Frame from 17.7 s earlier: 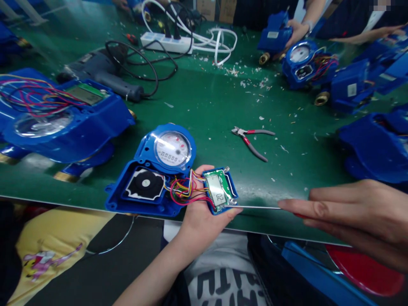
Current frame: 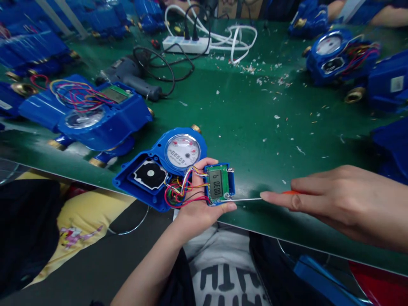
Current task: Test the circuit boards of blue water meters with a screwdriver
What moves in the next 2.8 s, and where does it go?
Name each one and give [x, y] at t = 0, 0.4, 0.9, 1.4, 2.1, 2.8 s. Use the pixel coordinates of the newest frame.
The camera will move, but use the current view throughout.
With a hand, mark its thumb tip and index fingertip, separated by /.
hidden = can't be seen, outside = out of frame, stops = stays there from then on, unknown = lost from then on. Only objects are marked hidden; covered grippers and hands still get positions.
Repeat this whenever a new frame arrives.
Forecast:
orange-handled screwdriver: hidden [278, 203] [281, 170] [287, 173] stops
left hand: [238, 204]/[213, 165] [239, 205]/[214, 165] [236, 202]/[212, 165] [229, 199]/[210, 166] [238, 210]/[213, 164] [240, 217]/[216, 158]

